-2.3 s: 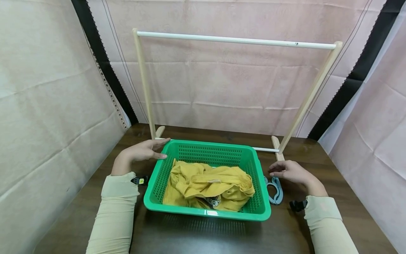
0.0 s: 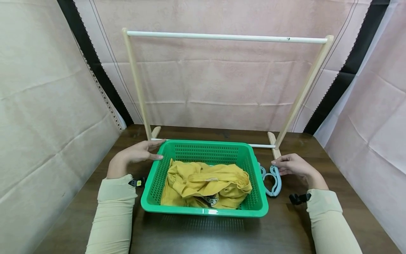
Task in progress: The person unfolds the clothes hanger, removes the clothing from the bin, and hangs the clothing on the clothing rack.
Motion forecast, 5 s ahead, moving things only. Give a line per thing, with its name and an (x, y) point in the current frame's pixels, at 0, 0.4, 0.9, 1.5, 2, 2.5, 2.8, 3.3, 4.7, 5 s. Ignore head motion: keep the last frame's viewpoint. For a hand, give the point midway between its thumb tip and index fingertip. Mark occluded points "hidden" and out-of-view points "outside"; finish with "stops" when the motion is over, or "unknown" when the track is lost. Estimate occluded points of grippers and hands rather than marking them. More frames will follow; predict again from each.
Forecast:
light blue folding clothes hanger: (274, 194) (272, 188) (272, 176) (257, 162) (236, 161) (225, 160) (222, 162) (219, 165) (210, 169) (211, 166)
right hand: (271, 164) (272, 158) (276, 146) (266, 133) (247, 129) (237, 128) (233, 128) (228, 131) (219, 140) (220, 139)

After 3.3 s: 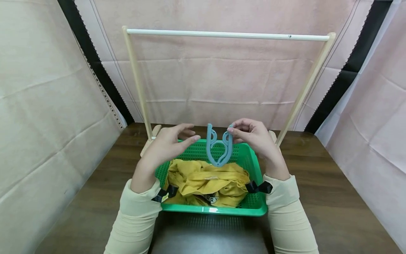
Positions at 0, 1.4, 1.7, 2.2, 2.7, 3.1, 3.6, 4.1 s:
light blue folding clothes hanger: (218, 164) (210, 168) (210, 166) (212, 162) (212, 160) (210, 155) (208, 148) (209, 145)
left hand: (196, 132) (205, 140) (203, 139) (199, 140) (195, 138) (189, 133) (183, 127) (180, 126)
right hand: (228, 130) (219, 139) (220, 138) (223, 135) (228, 131) (234, 129) (237, 140) (237, 144)

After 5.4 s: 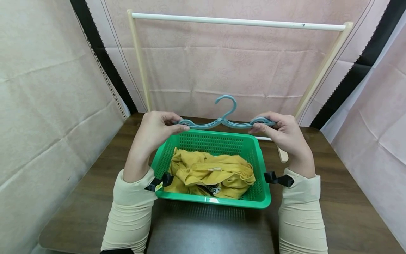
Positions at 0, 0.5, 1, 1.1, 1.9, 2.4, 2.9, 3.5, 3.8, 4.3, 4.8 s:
light blue folding clothes hanger: (222, 121) (222, 116) (225, 114) (226, 116) (224, 120) (227, 117) (230, 115) (219, 126) (212, 130) (213, 128) (222, 120)
left hand: (184, 127) (186, 127) (190, 128) (191, 129) (190, 129) (186, 123) (182, 119) (190, 111) (200, 122) (203, 133) (202, 133)
right hand: (254, 126) (253, 125) (245, 129) (244, 131) (243, 131) (246, 130) (249, 128) (239, 135) (234, 138) (236, 135) (245, 131)

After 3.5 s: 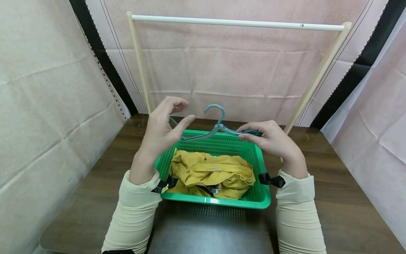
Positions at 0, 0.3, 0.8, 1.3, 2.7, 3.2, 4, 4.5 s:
light blue folding clothes hanger: (218, 127) (212, 131) (213, 129) (222, 121) (213, 127) (213, 127) (215, 129) (210, 124)
left hand: (189, 112) (200, 123) (203, 134) (202, 134) (200, 142) (200, 143) (200, 144) (198, 139)
right hand: (239, 136) (233, 138) (235, 136) (244, 131) (237, 137) (237, 137) (242, 136) (258, 128)

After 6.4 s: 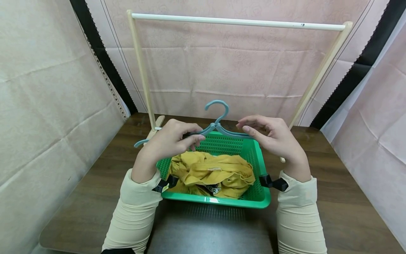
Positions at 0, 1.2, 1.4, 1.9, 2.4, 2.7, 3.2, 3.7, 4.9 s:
light blue folding clothes hanger: (215, 126) (266, 126) (288, 122) (283, 123) (281, 123) (280, 124) (280, 124) (284, 121) (282, 124)
left hand: (201, 140) (196, 134) (187, 142) (180, 178) (178, 181) (188, 173) (192, 148) (190, 128) (188, 132)
right hand: (241, 128) (267, 134) (285, 131) stops

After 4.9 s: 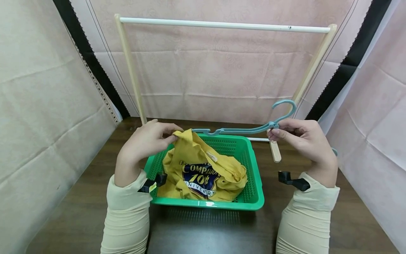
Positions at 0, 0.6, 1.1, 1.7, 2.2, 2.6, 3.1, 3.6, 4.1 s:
light blue folding clothes hanger: (273, 125) (268, 126) (262, 127) (258, 128) (256, 128) (249, 130) (239, 128) (241, 124) (223, 130)
left hand: (180, 136) (186, 137) (191, 139) (190, 140) (190, 139) (196, 139) (202, 137) (201, 135) (209, 136)
right hand: (273, 134) (267, 135) (262, 136) (257, 137) (256, 137) (250, 138) (240, 136) (241, 133) (223, 136)

